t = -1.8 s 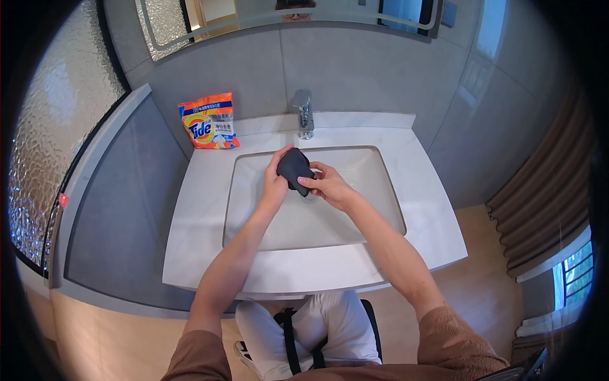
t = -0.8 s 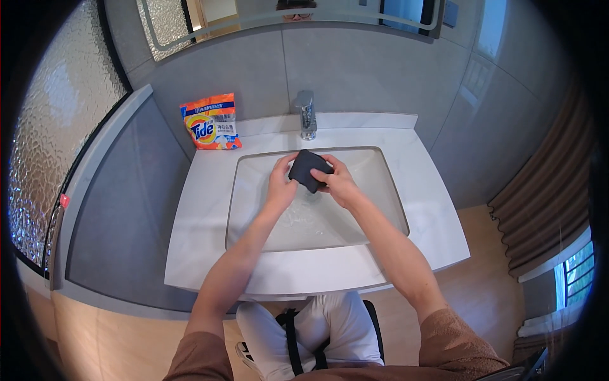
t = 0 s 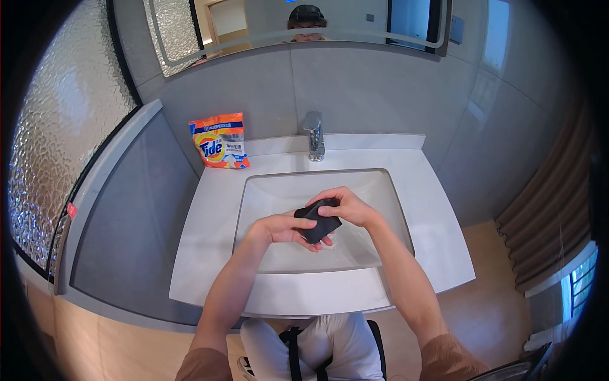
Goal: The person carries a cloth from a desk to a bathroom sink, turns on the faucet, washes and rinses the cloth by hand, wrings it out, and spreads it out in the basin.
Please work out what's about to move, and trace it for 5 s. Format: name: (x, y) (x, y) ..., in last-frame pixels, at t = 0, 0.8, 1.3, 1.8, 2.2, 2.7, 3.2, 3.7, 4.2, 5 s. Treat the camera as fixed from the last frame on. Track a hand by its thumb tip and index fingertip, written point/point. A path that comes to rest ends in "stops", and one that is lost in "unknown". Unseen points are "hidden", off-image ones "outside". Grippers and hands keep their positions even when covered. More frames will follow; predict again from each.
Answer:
dark gray and yellow-green cloth: (319, 220) (322, 207) (304, 200) (314, 200) (288, 192) (297, 212) (298, 208) (309, 208) (310, 215) hidden
left hand: (315, 219)/(330, 222) (331, 218)/(328, 207) (316, 215)/(315, 207) (314, 203)/(307, 199) (293, 196)/(289, 204) (295, 225)/(288, 229) (310, 224)/(302, 222) (316, 214)/(306, 210) (322, 227)/(319, 223) (306, 210)/(303, 207)
right hand: (318, 214)/(311, 207) (317, 192)/(320, 203) (304, 199)/(310, 192) (321, 185)/(326, 188) (314, 200)/(292, 181) (300, 210)/(294, 208) (306, 208)/(307, 206) (319, 212)/(316, 206) (319, 220)/(306, 207) (317, 212)/(316, 212)

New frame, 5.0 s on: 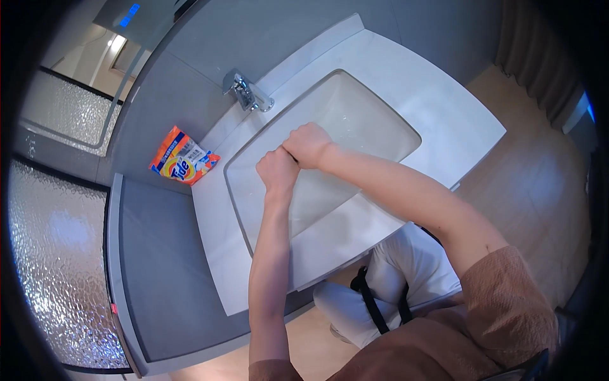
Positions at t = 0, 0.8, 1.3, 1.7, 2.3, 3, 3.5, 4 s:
dark gray and yellow-green cloth: hidden (264, 146) (271, 147) (275, 147) (278, 150) (281, 150) stops
left hand: (291, 159)/(287, 158) (266, 157)/(261, 158) (277, 160)/(270, 159) (283, 161)/(273, 158) (288, 163)/(277, 160) (290, 165)/(280, 160) stops
right hand: (300, 155)/(300, 155) (326, 159)/(315, 155) (329, 156)/(317, 154) (328, 157)/(316, 154) (316, 158)/(310, 155) (318, 158)/(315, 153) (321, 160)/(313, 158) (323, 157)/(311, 156)

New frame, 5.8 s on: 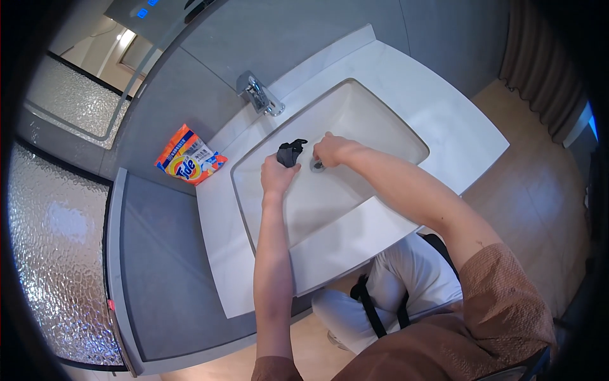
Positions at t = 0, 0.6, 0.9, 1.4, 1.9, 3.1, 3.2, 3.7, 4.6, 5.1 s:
dark gray and yellow-green cloth: (289, 153) (291, 154) (291, 154) (291, 154) (291, 155) (231, 120) (212, 109) (204, 115) (200, 113) (198, 114)
left hand: (298, 167)/(288, 160) (299, 168)/(289, 161) (300, 169)/(290, 162) (301, 169)/(290, 162) (301, 169)/(291, 162) (250, 103)/(241, 105) (228, 92)/(235, 99) (200, 95)/(227, 97) (196, 96)/(221, 85) (223, 108)/(219, 110)
right hand: (325, 160)/(320, 159) (332, 161)/(316, 158) (332, 161)/(315, 158) (332, 162)/(316, 160) (330, 164)/(315, 162) (335, 173)/(328, 174) (333, 168)/(328, 168) (328, 161)/(323, 163) (329, 161)/(322, 157) (321, 154)/(312, 150)

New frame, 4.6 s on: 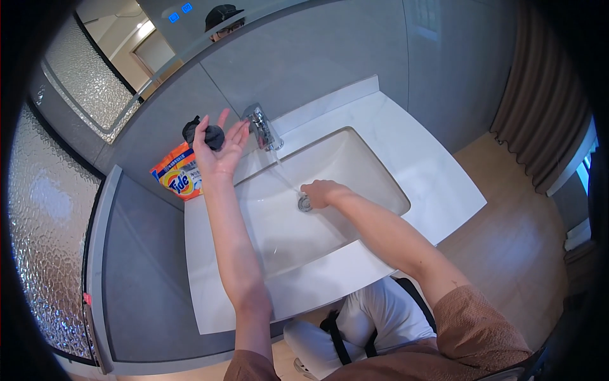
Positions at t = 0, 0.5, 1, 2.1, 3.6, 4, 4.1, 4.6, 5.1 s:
dark gray and yellow-green cloth: (207, 134) (205, 135) (285, 177) (288, 175) (296, 185) (292, 193) stops
left hand: (207, 118)/(230, 111) (229, 135)/(225, 135) (296, 186)/(288, 186) (281, 181)/(273, 174) (282, 182)/(274, 170) (273, 181)/(267, 173) (271, 181)/(265, 174) (280, 183)/(271, 180) (274, 178)/(278, 179)
right hand: (317, 201)/(311, 196) (310, 192)/(303, 187) (297, 175)/(292, 181) (300, 165)/(304, 153) (294, 159)/(291, 147) (292, 164)/(286, 158) (292, 164)/(286, 158) (287, 171)/(286, 163) (290, 160)/(290, 157)

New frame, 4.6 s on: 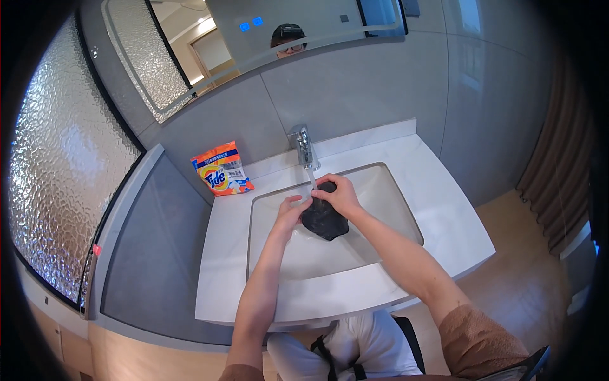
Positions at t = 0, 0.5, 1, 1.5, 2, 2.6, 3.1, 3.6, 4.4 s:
dark gray and yellow-green cloth: (324, 214) (323, 213) (310, 212) (320, 203) (312, 208) (324, 205) (315, 215) (318, 209) (327, 209)
left hand: (310, 201)/(302, 197) (306, 195)/(308, 197) (290, 191)/(290, 188) (305, 204)/(293, 197) (302, 206)/(296, 198) (304, 191)/(301, 193) (302, 189)/(304, 205) (310, 198)/(300, 191) (312, 196)/(319, 200)
right hand: (319, 191)/(320, 183) (324, 182)/(325, 179) (316, 208)/(309, 198) (321, 191)/(319, 174) (323, 203)/(325, 194) (325, 183)/(331, 182) (317, 184)/(325, 193) (322, 209)/(322, 192) (328, 181)/(330, 180)

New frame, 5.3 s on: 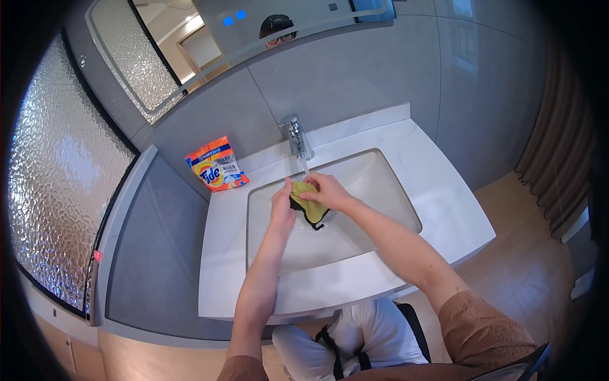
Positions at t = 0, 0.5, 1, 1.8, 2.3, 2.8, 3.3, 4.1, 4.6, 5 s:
dark gray and yellow-green cloth: (310, 203) (309, 197) (315, 197) (315, 205) (324, 196) (311, 191) (306, 190) (317, 194) (318, 207) (315, 201)
left hand: (287, 179)/(300, 182) (288, 182)/(292, 180) (299, 190)/(294, 177) (297, 192)/(299, 186) (300, 183)/(312, 187) (303, 181)/(295, 173) (296, 181)/(290, 170) (308, 184)/(315, 186) (306, 180)/(310, 181) (303, 178)/(304, 181)
right hand: (302, 195)/(309, 185) (306, 192)/(305, 178) (309, 191)/(319, 183) (313, 193)/(308, 175) (312, 176)/(310, 169) (323, 165)/(323, 163) (315, 178)/(313, 168) (315, 168)/(317, 170) (313, 181)/(319, 182) (312, 176)/(319, 176)

